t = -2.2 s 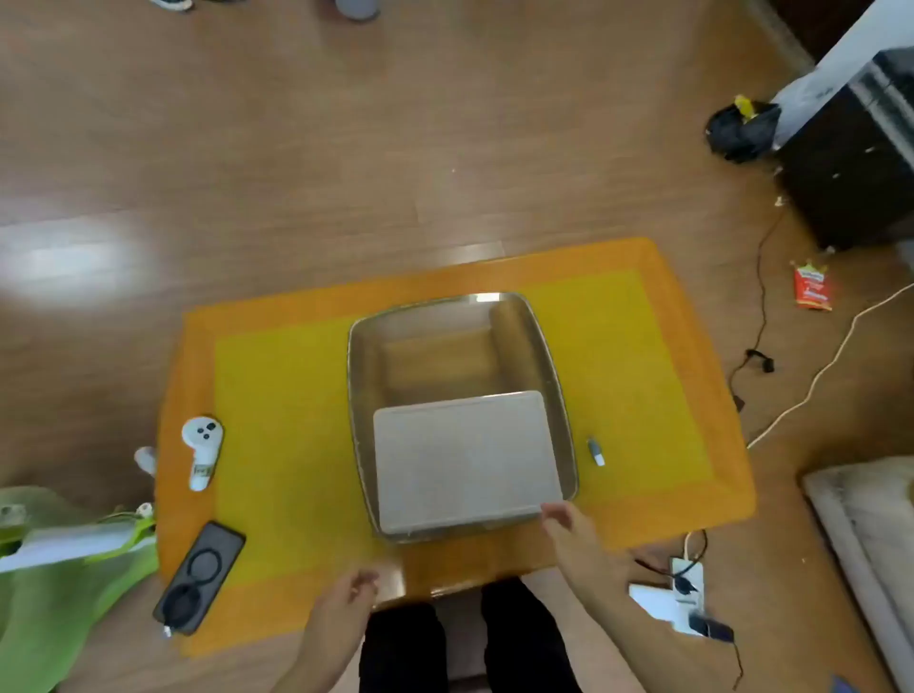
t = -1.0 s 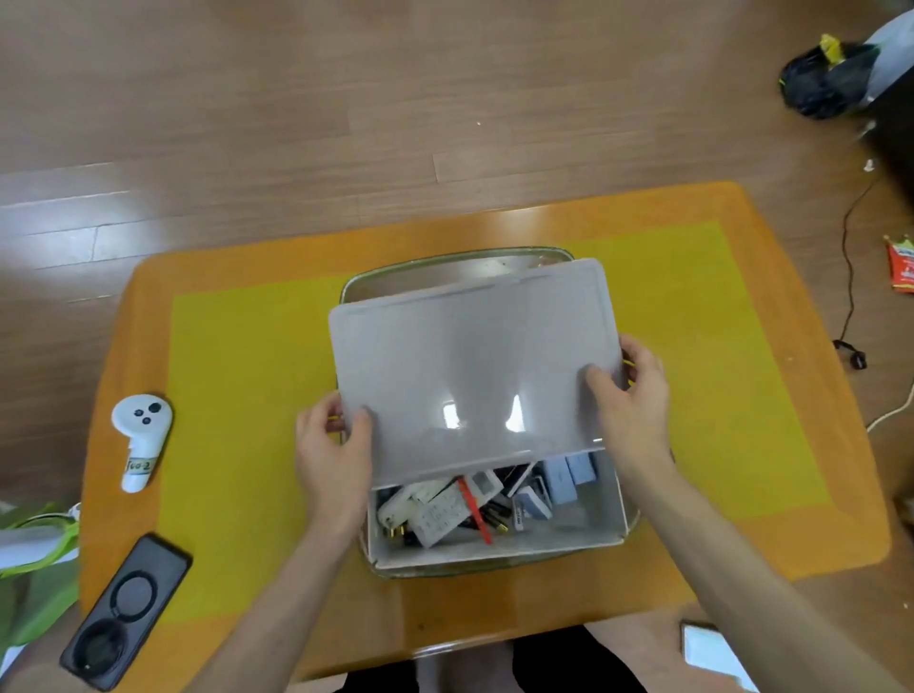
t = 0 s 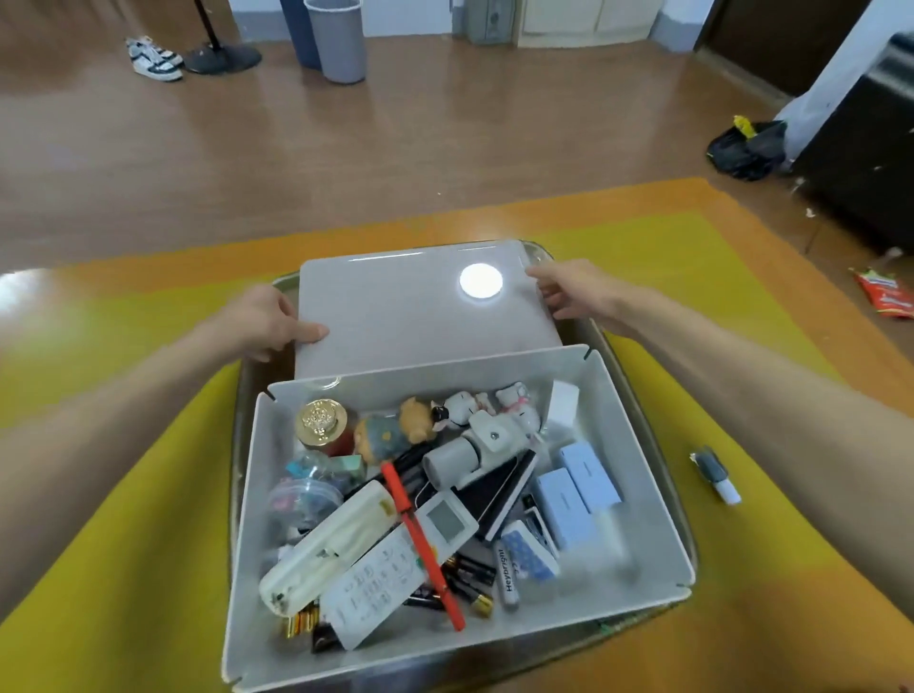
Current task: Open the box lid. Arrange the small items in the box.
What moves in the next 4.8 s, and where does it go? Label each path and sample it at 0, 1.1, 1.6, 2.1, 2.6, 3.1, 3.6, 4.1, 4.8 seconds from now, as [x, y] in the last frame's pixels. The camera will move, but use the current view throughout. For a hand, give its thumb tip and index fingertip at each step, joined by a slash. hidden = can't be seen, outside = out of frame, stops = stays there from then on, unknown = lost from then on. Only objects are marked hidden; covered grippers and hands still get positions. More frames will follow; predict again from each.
small dark bottle with white cap: [715, 476] [715, 438] [689, 481] [663, 525] [636, 569] stops
orange and blue figurine: [394, 430] [394, 430] [394, 430] [394, 430] [410, 428] [412, 421] [434, 423] [419, 427] [414, 431]
black and white figurine: [457, 410] [457, 410] [457, 410] [457, 410] [457, 413] [455, 411] [490, 390] [468, 415] [478, 394]
left hand: [329, 332]/[298, 335] [511, 495]/[517, 497] [425, 533]/[426, 526] [409, 521]/[419, 530] [396, 448]/[399, 425] [385, 434]/[385, 417] [406, 430]/[408, 422] [396, 436]/[400, 423] [389, 441]/[391, 431]
right hand: [525, 271]/[526, 287] [707, 448]/[693, 428] [651, 545]/[635, 558] [603, 573]/[613, 568] [496, 433]/[478, 419] [468, 409]/[472, 404] [498, 401]/[497, 381] [469, 422]/[480, 405] [446, 428]/[495, 378]

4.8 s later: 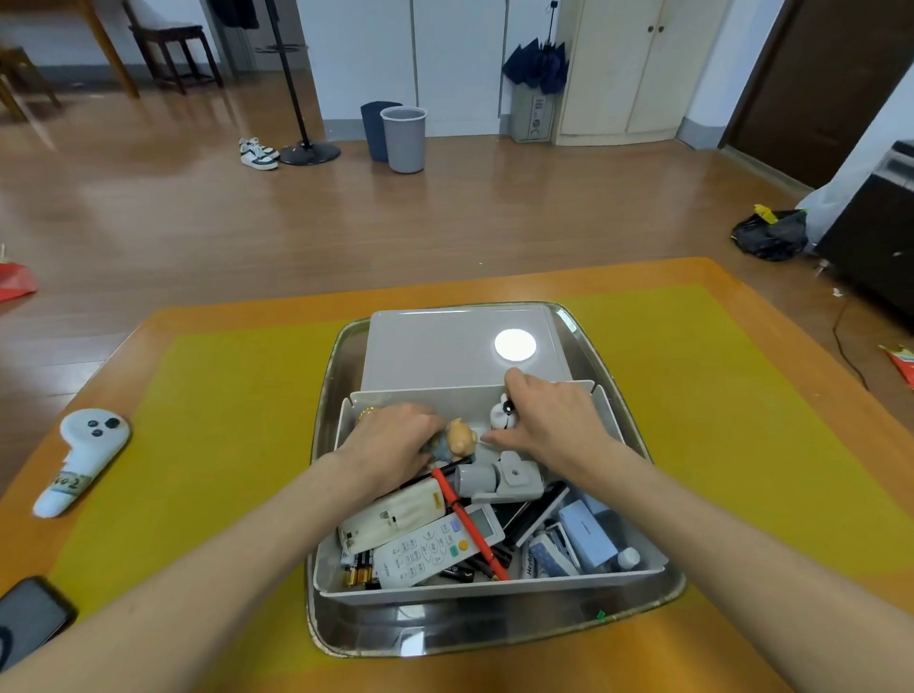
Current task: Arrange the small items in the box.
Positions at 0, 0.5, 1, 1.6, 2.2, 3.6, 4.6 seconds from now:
white rabbit figurine: hidden hidden [550, 447] [536, 442] [532, 415] [530, 422] [531, 424]
white charger cube: hidden hidden hidden hidden hidden [574, 434] [556, 417]
left hand: [433, 445]/[436, 437] [439, 444]/[437, 441] [527, 422]/[506, 409] [501, 425]/[492, 414] [491, 417]/[487, 416] [526, 430]/[527, 430] [506, 485]/[499, 456]
right hand: [478, 436]/[518, 399] [498, 445]/[530, 420] [547, 468]/[552, 437] [544, 459]/[518, 417] [532, 426]/[516, 401] [605, 442]/[587, 420] [602, 508]/[581, 456]

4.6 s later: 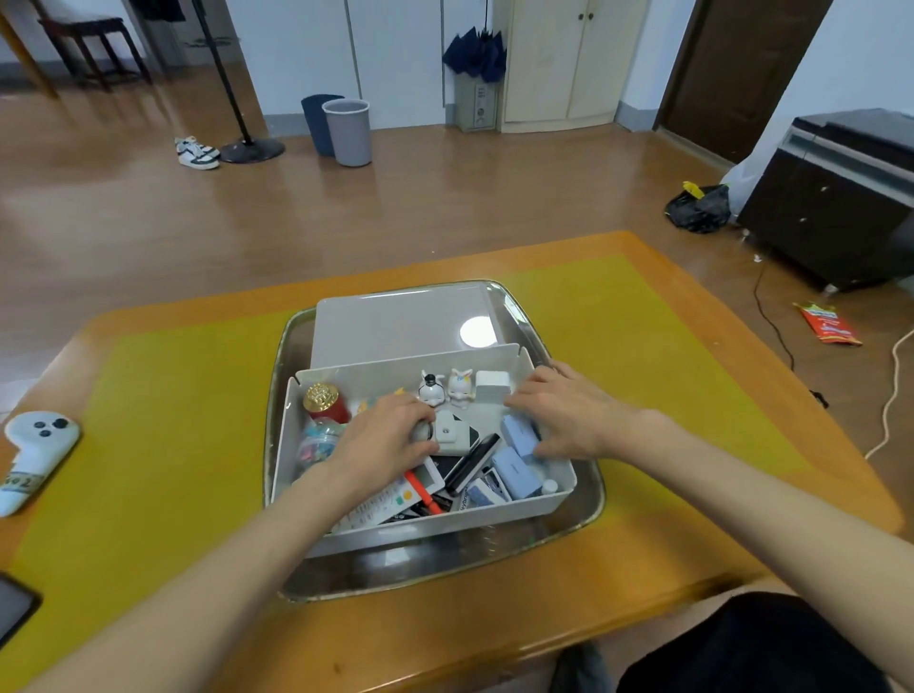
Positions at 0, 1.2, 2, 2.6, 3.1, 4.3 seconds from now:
light blue charger: [520, 433] [549, 358] [527, 382] [516, 401] [516, 393] [513, 388]
light blue charger: [516, 472] [522, 470] [480, 404] [492, 403] [492, 397] [491, 392]
left hand: [443, 439]/[436, 416] [526, 483]/[519, 452] [476, 411]/[482, 391] [492, 407]/[493, 381] [494, 402]/[493, 379] [398, 457]/[393, 431]
right hand: [529, 452]/[510, 410] [525, 385]/[549, 337] [521, 397]/[519, 348] [533, 414]/[532, 388] [521, 399]/[521, 373] [445, 445]/[431, 402]

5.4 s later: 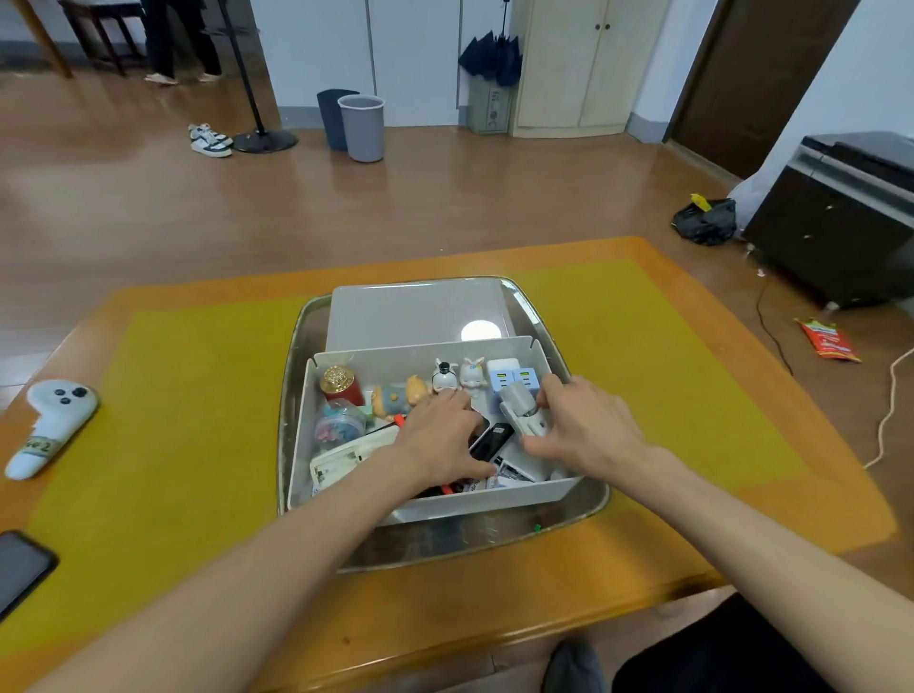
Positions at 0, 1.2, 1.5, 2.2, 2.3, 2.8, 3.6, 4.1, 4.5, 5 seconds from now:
white plastic holder: [523, 412] [520, 435] hidden hidden hidden hidden hidden hidden hidden hidden
small black and white labeled box: [520, 459] [460, 423] [460, 423] [460, 428] stops
red pen: [446, 487] [446, 487] [446, 487] [419, 451] [422, 451] [478, 407] [495, 426] stops
white remote control: [402, 483] [402, 483] [402, 483] [402, 483] [402, 483] [402, 483] [402, 483] [394, 488] [398, 490] [484, 418]
cream oblong case: [353, 459] [353, 459] [353, 459] [353, 459] [353, 459] [353, 459] [448, 379] [403, 432] [430, 459] [430, 459]
clear round plastic jar: [338, 426] [338, 426] hidden hidden hidden hidden [364, 406] [360, 432] [354, 425] [379, 391]
left hand: [495, 464]/[467, 441] [444, 410]/[439, 430] [430, 407]/[429, 412] [356, 466]/[367, 435] [356, 469]/[366, 438] [352, 458]/[373, 413] [370, 414]/[378, 397] [374, 460]/[379, 418] [346, 441]/[362, 398] [391, 396]/[381, 382]
right hand: [522, 435]/[542, 407] [490, 425]/[494, 385] [463, 436]/[472, 414] [423, 462]/[448, 463] [432, 460]/[452, 463] [475, 424]/[490, 424] [476, 390]/[475, 381] [417, 479]/[433, 466] [420, 484]/[433, 462] [497, 410]/[513, 413]

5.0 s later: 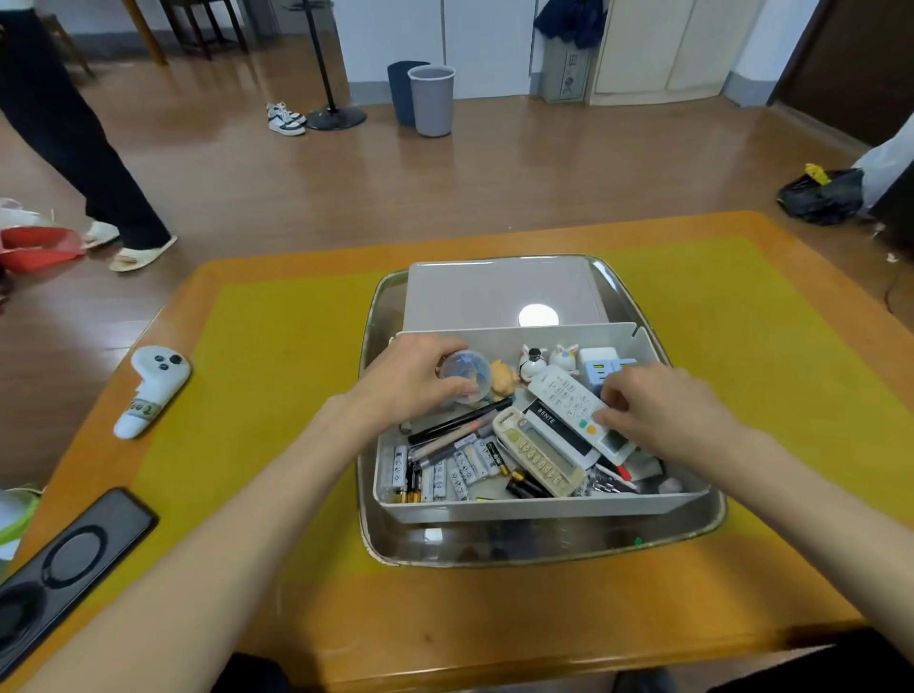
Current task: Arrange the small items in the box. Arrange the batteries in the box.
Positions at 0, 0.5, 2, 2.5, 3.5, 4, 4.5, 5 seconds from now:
cream oblong case: [538, 451] [538, 451] [532, 469] [549, 453] [580, 422] stops
bunch of pens: [457, 427] [442, 428] [508, 417] [502, 419] [543, 395] stops
black and gold battery: hidden hidden hidden [497, 462] hidden hidden [466, 422] [447, 444]
left hand: [479, 383]/[467, 367] [432, 355]/[423, 351] [442, 462]/[448, 437] [402, 474]/[410, 453] [429, 465]/[438, 426] [419, 444]/[437, 423] [422, 430]/[434, 409] [423, 465]/[424, 452]
right hand: [595, 406]/[616, 410] [480, 421]/[477, 421] [497, 435]/[498, 400] [524, 430]/[512, 405] [448, 497]/[448, 455] [445, 497]/[443, 483] [474, 419]/[480, 418] [450, 473]/[445, 450]

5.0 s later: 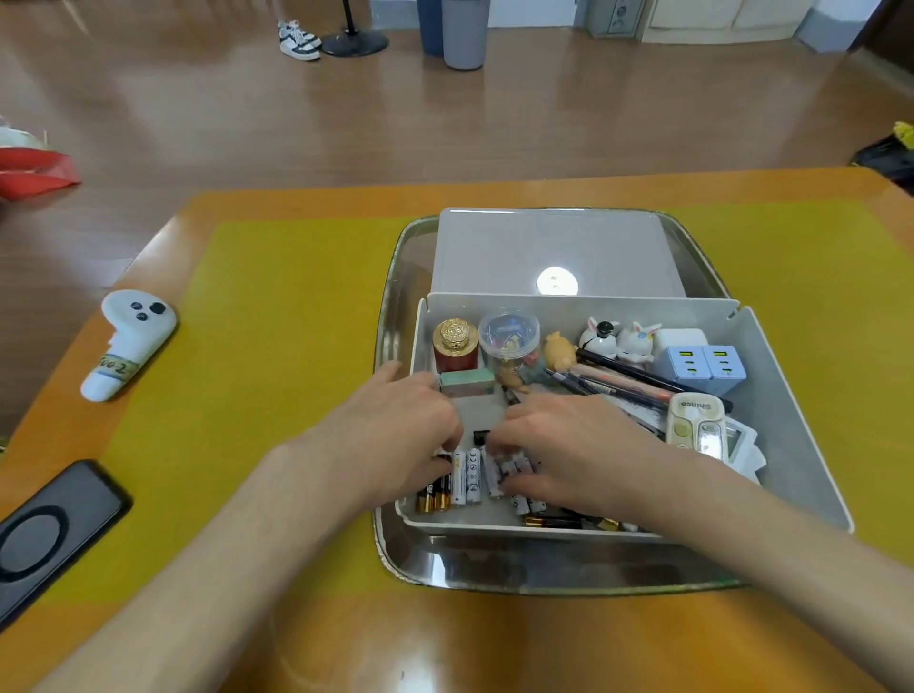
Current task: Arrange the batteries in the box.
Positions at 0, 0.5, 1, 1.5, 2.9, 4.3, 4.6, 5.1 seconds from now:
bunch of black and gold batteries: hidden hidden hidden [572, 507] [702, 411] [609, 513] [599, 515] [664, 427]
white battery: [493, 473] [489, 493] [503, 504] stops
left hand: [456, 463]/[456, 446] [450, 463]/[462, 449] [471, 466]/[477, 444] [503, 441]/[496, 416] [547, 432]/[562, 420] [560, 482]/[555, 466] [558, 473]/[563, 463] [572, 472]/[580, 470]
right hand: [491, 478]/[483, 447] [492, 492]/[477, 450] [510, 481]/[491, 447] [559, 514]/[543, 515] [694, 371]/[669, 383] [611, 496]/[635, 489] [602, 488]/[614, 479] [652, 443]/[639, 440]

